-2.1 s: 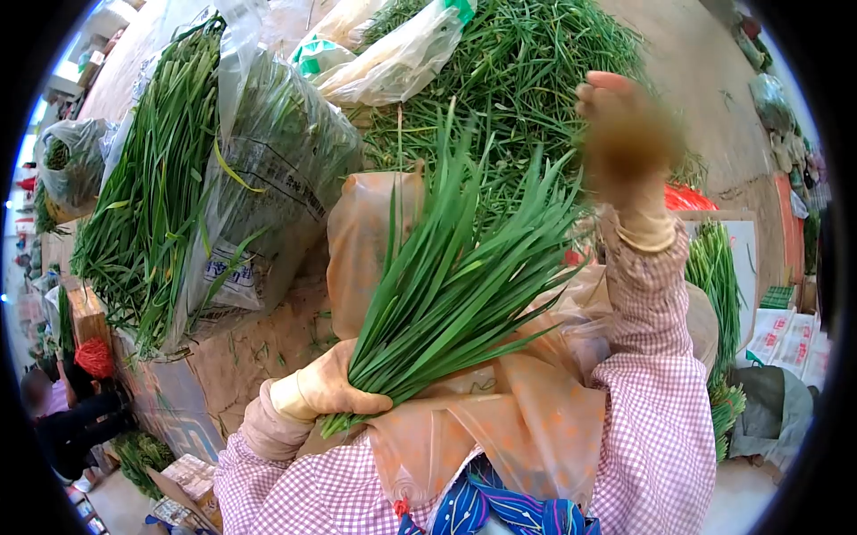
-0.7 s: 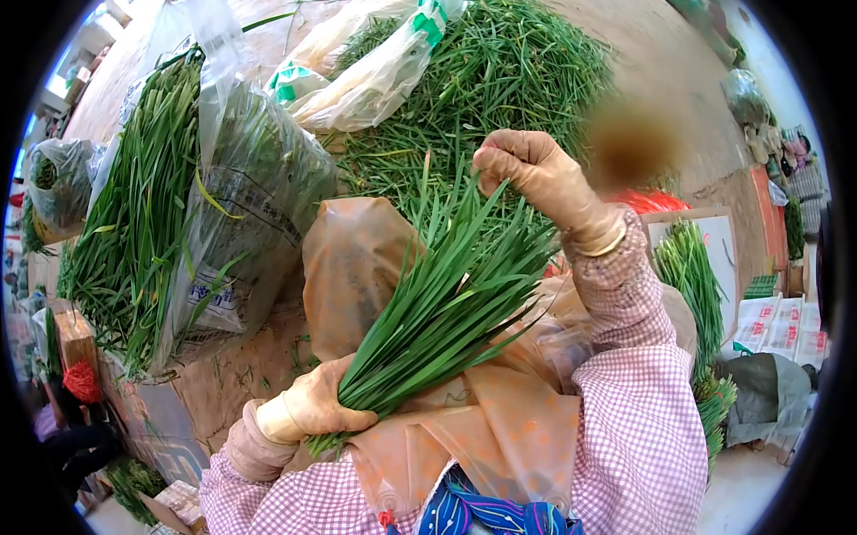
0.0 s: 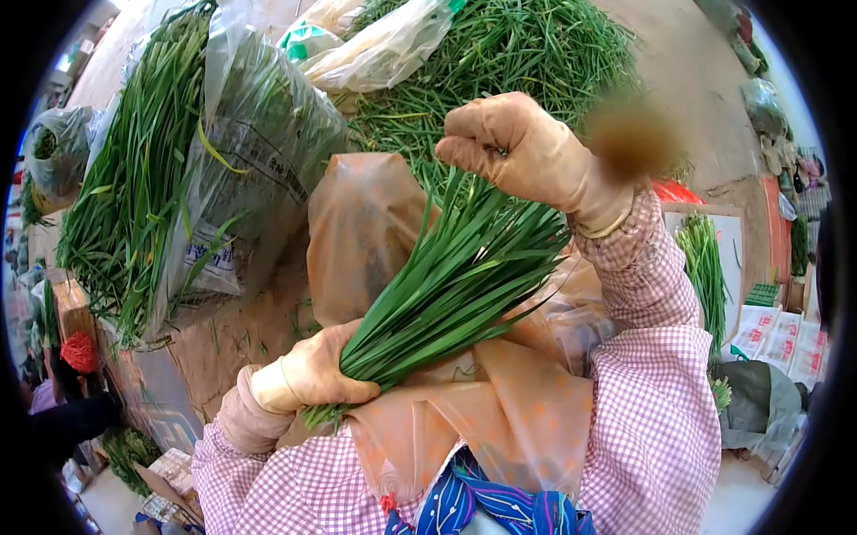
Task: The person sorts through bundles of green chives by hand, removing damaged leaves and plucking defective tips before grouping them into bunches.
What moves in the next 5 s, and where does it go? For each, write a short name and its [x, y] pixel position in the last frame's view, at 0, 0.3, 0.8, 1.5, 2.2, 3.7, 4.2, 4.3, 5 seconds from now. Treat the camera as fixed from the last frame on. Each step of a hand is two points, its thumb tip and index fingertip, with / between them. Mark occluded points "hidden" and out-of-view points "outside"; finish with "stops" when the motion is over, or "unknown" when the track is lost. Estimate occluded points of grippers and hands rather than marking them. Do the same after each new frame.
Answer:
bunch of green chives: [435, 294] [432, 286] [418, 303] [437, 256] [444, 253] [445, 241] [437, 240] [438, 240] [431, 241]
left hand: [380, 391]/[396, 338] [382, 391]/[402, 338] [385, 395]/[406, 344] [370, 369]/[388, 304] [334, 313]/[344, 239] [333, 307]/[343, 235] [338, 305]/[342, 231] stops
right hand: [440, 149]/[456, 143] [538, 67]/[538, 66] [458, 233]/[481, 226] [535, 181]/[529, 178] [699, 195]/[697, 182] [527, 132]/[520, 135] [618, 107]/[610, 103] [647, 120]/[640, 111] [562, 248]/[566, 246]

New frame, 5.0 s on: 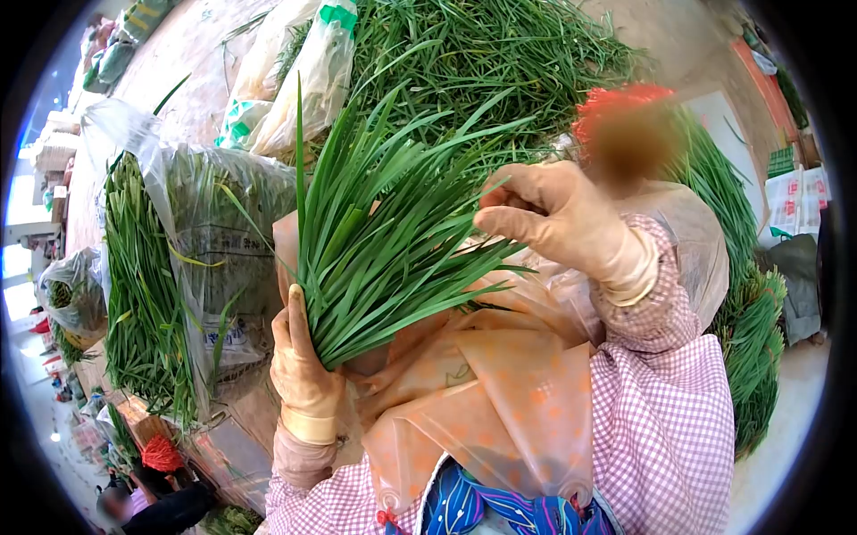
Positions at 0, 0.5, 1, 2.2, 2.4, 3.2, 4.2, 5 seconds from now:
bunch of green chives: [382, 261] [377, 258] [380, 258] [375, 255] [374, 255] [378, 252] [399, 267] [334, 327]
right hand: [481, 223]/[496, 215] [572, 109]/[565, 113] [460, 179]/[459, 187] [525, 114]/[517, 121] [553, 164]/[540, 169] [485, 197]/[480, 182] [583, 101]/[573, 89] [371, 342]/[373, 274]

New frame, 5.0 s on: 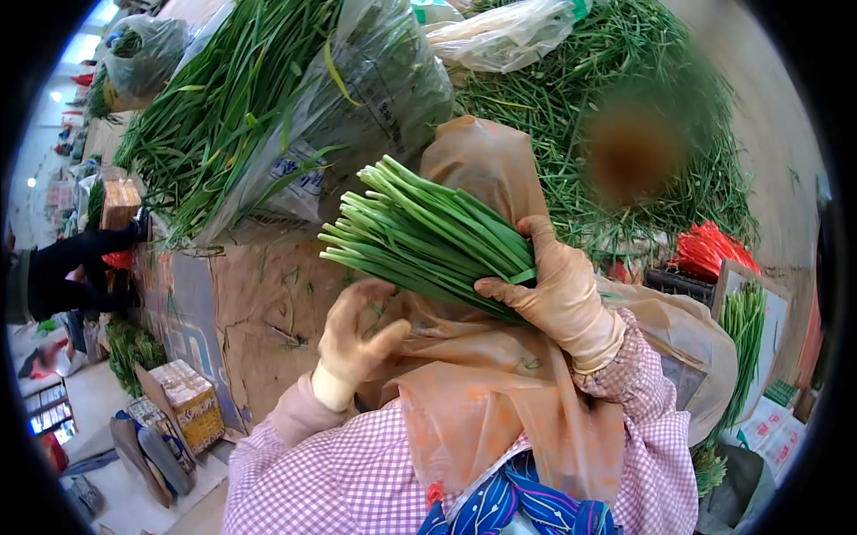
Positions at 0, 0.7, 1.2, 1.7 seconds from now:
bunch of green chives: [449, 247] [499, 224] [615, 252] [631, 313]
left hand: [407, 331]/[397, 292] [488, 233]/[511, 101] [638, 237]/[653, 161] [625, 261]/[630, 230]
right hand: [480, 287]/[520, 229] [538, 259]/[510, 260] [694, 261]/[713, 148] [686, 210]/[676, 162]

